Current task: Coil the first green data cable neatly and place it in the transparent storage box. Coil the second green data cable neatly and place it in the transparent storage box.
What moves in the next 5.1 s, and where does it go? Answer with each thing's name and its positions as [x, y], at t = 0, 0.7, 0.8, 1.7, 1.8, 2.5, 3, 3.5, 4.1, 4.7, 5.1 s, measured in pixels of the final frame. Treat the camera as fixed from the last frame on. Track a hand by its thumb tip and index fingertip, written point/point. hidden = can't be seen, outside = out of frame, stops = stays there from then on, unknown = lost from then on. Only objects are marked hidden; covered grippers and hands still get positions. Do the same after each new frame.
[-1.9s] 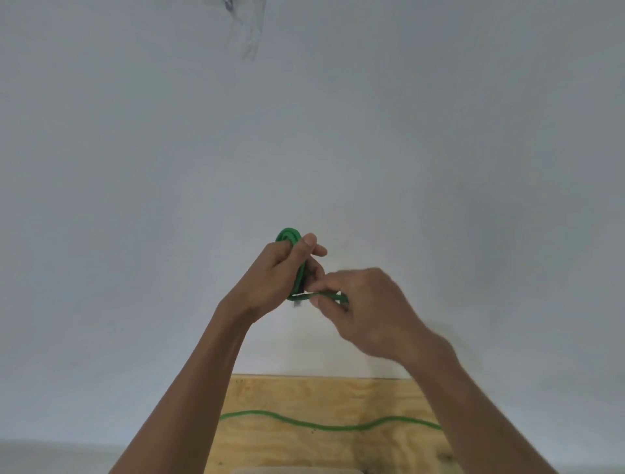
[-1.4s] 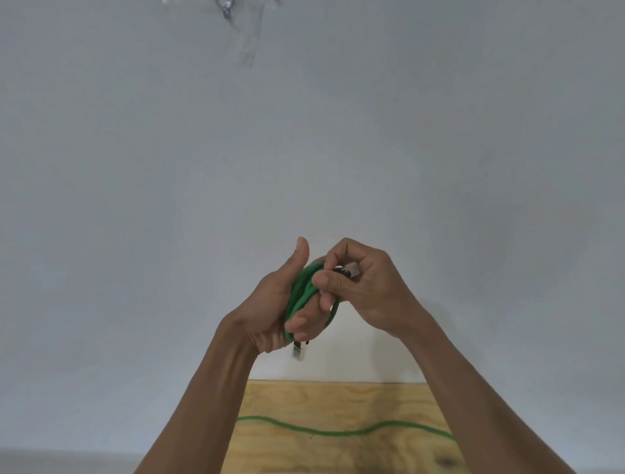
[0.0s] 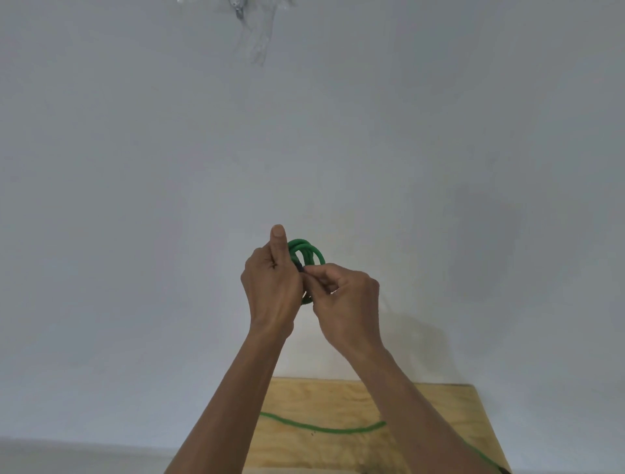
green data cable: [306, 256] [318, 260] [322, 260] [309, 282] [306, 288] [271, 408] outside outside stops
green data cable: [337, 431] [337, 431] [337, 431] [337, 431] [337, 431] [337, 431] [337, 431] [337, 431] [337, 431] [307, 383] [294, 363]
left hand: [272, 221]/[289, 268] [282, 225]/[304, 263] [288, 224]/[300, 264] [285, 255]/[306, 280] [281, 266]/[305, 287] [263, 374]/[268, 396] outside/[220, 468] outside [230, 438]/[224, 436] [254, 426]/[264, 405] [251, 396]/[251, 400]
right hand: [304, 275]/[300, 268] [302, 270]/[317, 273] [311, 265]/[319, 272] [316, 292]/[323, 273] [312, 298]/[318, 279] [282, 403]/[288, 391] outside outside [328, 458]/[325, 451] [337, 442]/[326, 427] [325, 408]/[321, 403]

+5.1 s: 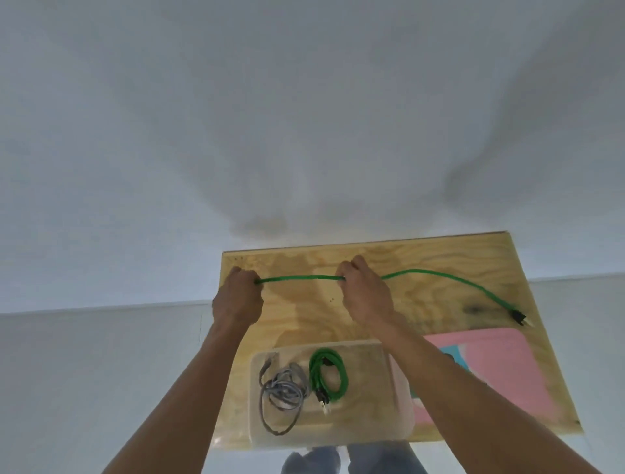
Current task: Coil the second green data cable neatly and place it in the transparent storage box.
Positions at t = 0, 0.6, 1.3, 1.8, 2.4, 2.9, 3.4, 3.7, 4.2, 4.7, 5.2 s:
green data cable: [317, 277] [175, 214] hidden hidden hidden hidden hidden hidden hidden hidden hidden
left hand: [254, 279]/[256, 282] [216, 186]/[227, 205] [180, 27]/[243, 82] [397, 250]/[407, 269] unknown
right hand: [346, 281]/[339, 276] [341, 194]/[339, 177] [385, 308]/[373, 296] [397, 70]/outside [377, 89]/[355, 135] [329, 163]/[321, 172] [436, 132]/[517, 57] [451, 58]/outside [459, 33]/[498, 114] [372, 163]/[358, 123] unknown

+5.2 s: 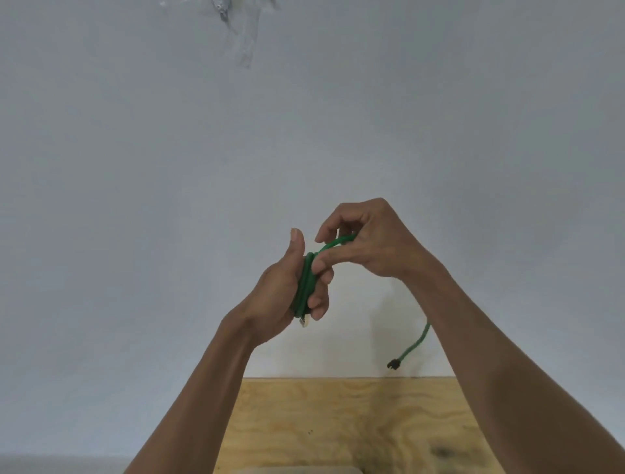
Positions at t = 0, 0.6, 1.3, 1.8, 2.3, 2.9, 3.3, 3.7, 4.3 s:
green data cable: [307, 281] [315, 255] [305, 282] [316, 292] [299, 247] [293, 261] [296, 296] [305, 295] [298, 270]
left hand: [300, 227]/[328, 286] [316, 205]/[342, 233] [315, 243]/[308, 294] [326, 246]/[342, 297] [294, 196]/[317, 233] [296, 217]/[312, 246] [298, 238]/[320, 302] [317, 247]/[311, 299] [266, 228]/[280, 276]
right hand: [311, 264]/[319, 242] [313, 280]/[307, 294] [309, 292]/[313, 291] [322, 248]/[319, 243] [306, 291]/[296, 281] [318, 290]/[303, 289] [307, 274]/[316, 269] [313, 273]/[310, 264] [314, 273]/[310, 263]

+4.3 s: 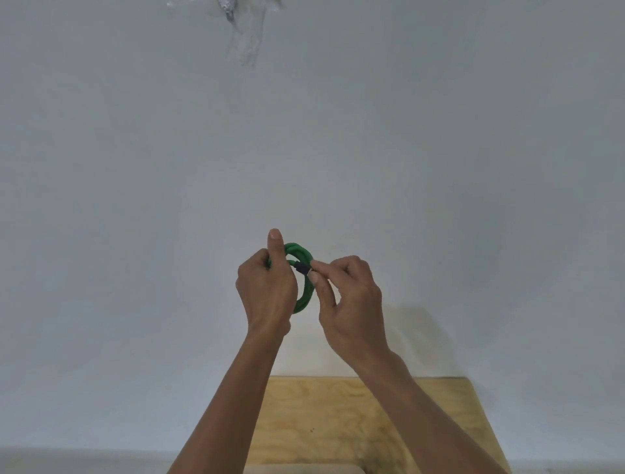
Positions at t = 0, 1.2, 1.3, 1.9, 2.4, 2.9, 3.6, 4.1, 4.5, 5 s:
green data cable: [301, 269] [314, 269] [316, 268] [308, 274] [297, 310] [295, 387] outside outside outside outside
left hand: [270, 227]/[283, 275] [315, 241]/[310, 263] [320, 244]/[313, 257] [294, 247]/[301, 259] [287, 280]/[293, 290] [282, 355]/[288, 365] [232, 472]/[232, 454] outside/[237, 468] outside/[236, 462] [239, 464]/[235, 444]
right hand: [318, 273]/[313, 263] [314, 269]/[315, 260] [317, 267]/[318, 262] [306, 272]/[310, 257] [302, 308]/[307, 289] [298, 382]/[302, 366] outside outside outside outside/[350, 459]

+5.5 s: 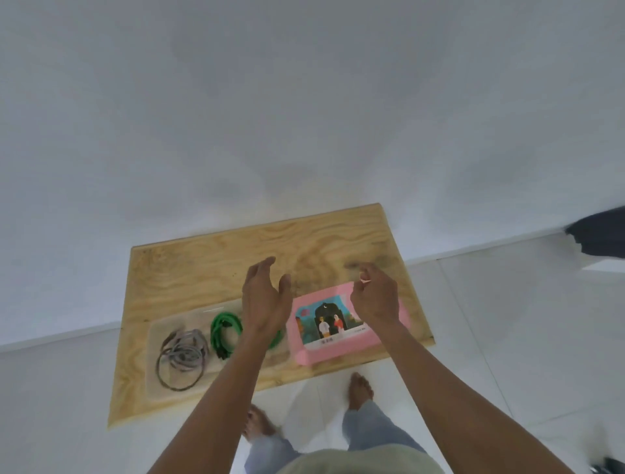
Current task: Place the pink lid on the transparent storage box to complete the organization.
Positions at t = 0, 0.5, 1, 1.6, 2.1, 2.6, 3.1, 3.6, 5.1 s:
pink lid with picture sticker: [342, 323] [351, 311] [357, 305] [320, 269] [200, 334] [214, 344] [217, 340] [217, 340] [214, 241]
transparent storage box: [215, 350] [215, 350] [215, 350] [215, 350] [215, 350] [217, 351] [219, 353] [221, 355] [219, 253]
left hand: [287, 275]/[274, 259] [342, 319]/[316, 302] [353, 315]/[311, 297] [312, 275]/[268, 250] [190, 338]/[147, 320] [206, 353]/[164, 332] [207, 352]/[163, 329] [202, 350]/[162, 328] [205, 244]/[176, 235]
right hand: [363, 283]/[356, 267] [378, 314]/[394, 285] [387, 309]/[400, 285] [351, 266]/[372, 245] [237, 325]/[264, 292] [252, 341]/[276, 308] [255, 338]/[276, 307] [254, 338]/[276, 309] [242, 241]/[260, 220]

